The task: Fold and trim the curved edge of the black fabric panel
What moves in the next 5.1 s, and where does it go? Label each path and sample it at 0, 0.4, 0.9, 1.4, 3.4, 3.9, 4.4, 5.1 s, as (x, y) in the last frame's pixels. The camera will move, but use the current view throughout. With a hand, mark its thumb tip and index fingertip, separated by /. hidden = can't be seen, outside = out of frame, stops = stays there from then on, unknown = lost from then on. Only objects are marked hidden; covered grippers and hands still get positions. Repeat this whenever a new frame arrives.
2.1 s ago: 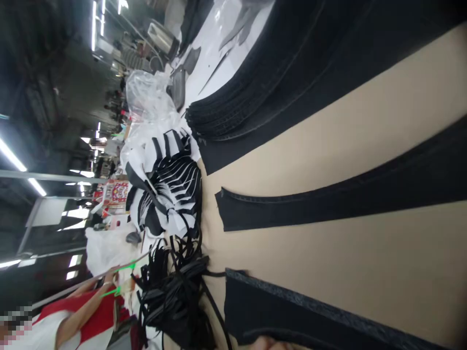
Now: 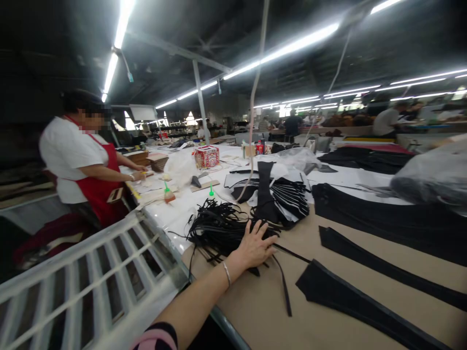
thin black strip: (284, 283) (286, 278) (291, 294) (287, 301) outside outside outside (328, 323)
left hand: (277, 250)/(278, 239) (265, 271)/(277, 270) (287, 266)/(296, 268) (286, 268)/(293, 265) unknown

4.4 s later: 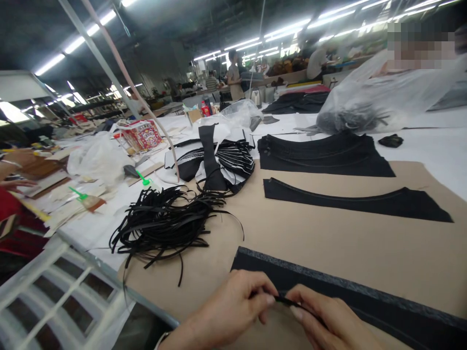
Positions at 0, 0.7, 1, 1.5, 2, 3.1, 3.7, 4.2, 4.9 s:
black fabric panel with curved edge: (358, 304) (358, 304) (358, 304) (345, 298) (343, 299) (337, 295) (339, 295) stops
thin black strip: (299, 307) (268, 258) (264, 254) stops
left hand: (272, 299)/(282, 303) (245, 251)/(242, 254) (238, 249)/(238, 253) (235, 248)/(238, 252) (236, 247)/(239, 252) (232, 269)/(245, 256) (232, 270)/(245, 257) (233, 269)/(245, 257) (233, 271)/(246, 252)
right hand: (285, 302)/(286, 320) (274, 259)/(279, 272) (271, 254)/(274, 265) (273, 254)/(274, 265) (268, 254)/(270, 262) (265, 251)/(269, 264) (265, 251)/(269, 264) (269, 253)/(269, 264) (270, 253)/(270, 263)

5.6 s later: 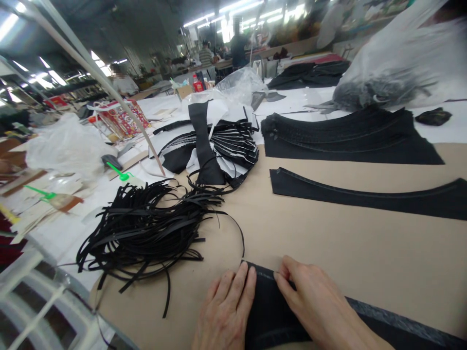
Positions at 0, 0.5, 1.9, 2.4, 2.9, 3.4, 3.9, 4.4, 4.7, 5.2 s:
black fabric panel with curved edge: (365, 317) (379, 325) outside outside outside (400, 346) (395, 343) (395, 342) (386, 339) outside
thin black strip: (270, 271) (271, 272) (311, 287) (309, 287) (310, 287) (355, 302) (355, 302) (355, 303) (354, 302) (380, 312)
left hand: (232, 299)/(255, 273) (234, 297)/(258, 273) (259, 298)/(287, 283) (261, 298)/(290, 285) (269, 297)/(290, 282) (310, 317)/(326, 294) (306, 313)/(330, 297) (309, 313)/(334, 299) (306, 311)/(333, 298) (346, 332)/(370, 311)
right hand: (282, 271)/(282, 283) (284, 274)/(287, 273) (328, 287)/(336, 306) (326, 286)/(330, 301) (328, 290)/(331, 286) (373, 304)/(393, 326) (382, 308)/(394, 327) (377, 303)/(387, 321) (377, 306)/(380, 312) (404, 321)/(420, 328)

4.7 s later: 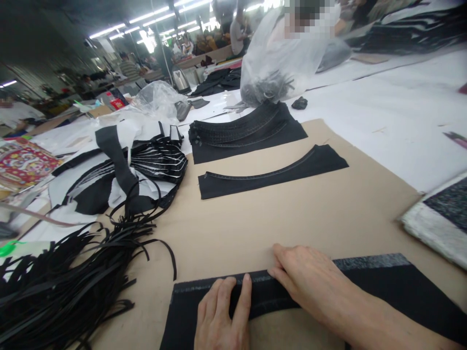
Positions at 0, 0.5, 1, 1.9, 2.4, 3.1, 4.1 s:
black fabric panel with curved edge: (281, 292) (295, 290) (300, 288) (304, 289) (318, 290) (321, 291) (346, 297)
thin black strip: (262, 272) (276, 271) (289, 270) (293, 270) (314, 267) (315, 266) (320, 266)
left hand: (228, 304)/(246, 279) (258, 303)/(271, 274) (257, 299)/(273, 277) (273, 295)/(286, 275) (289, 299)/(301, 270) (293, 295)/(305, 271) (315, 296)/(332, 271)
right hand: (277, 266)/(280, 269) (289, 269)/(298, 270) (312, 262)/(321, 276) (314, 265)/(314, 263) (337, 260)/(347, 272) (337, 259)/(346, 271) (340, 263)/(352, 258)

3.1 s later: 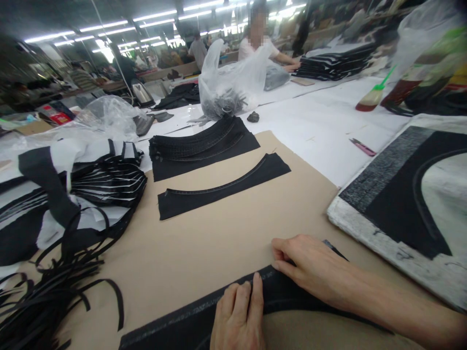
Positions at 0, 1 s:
black fabric panel with curved edge: (269, 294) (288, 293)
left hand: (247, 305)/(256, 277) (265, 299)/(278, 271)
right hand: (280, 259)/(287, 269) (284, 261)/(292, 254)

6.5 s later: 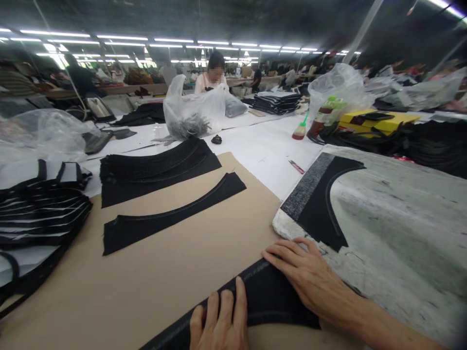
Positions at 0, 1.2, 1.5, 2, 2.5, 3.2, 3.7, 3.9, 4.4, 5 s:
black fabric panel with curved edge: (248, 301) outside outside outside outside outside outside outside outside outside
thin black strip: (231, 283) outside outside outside outside outside outside outside outside outside
left hand: (233, 302)/(239, 280) outside outside outside outside outside outside outside outside outside
right hand: (290, 267)/(262, 257) outside/(140, 340) outside outside outside outside outside outside outside outside

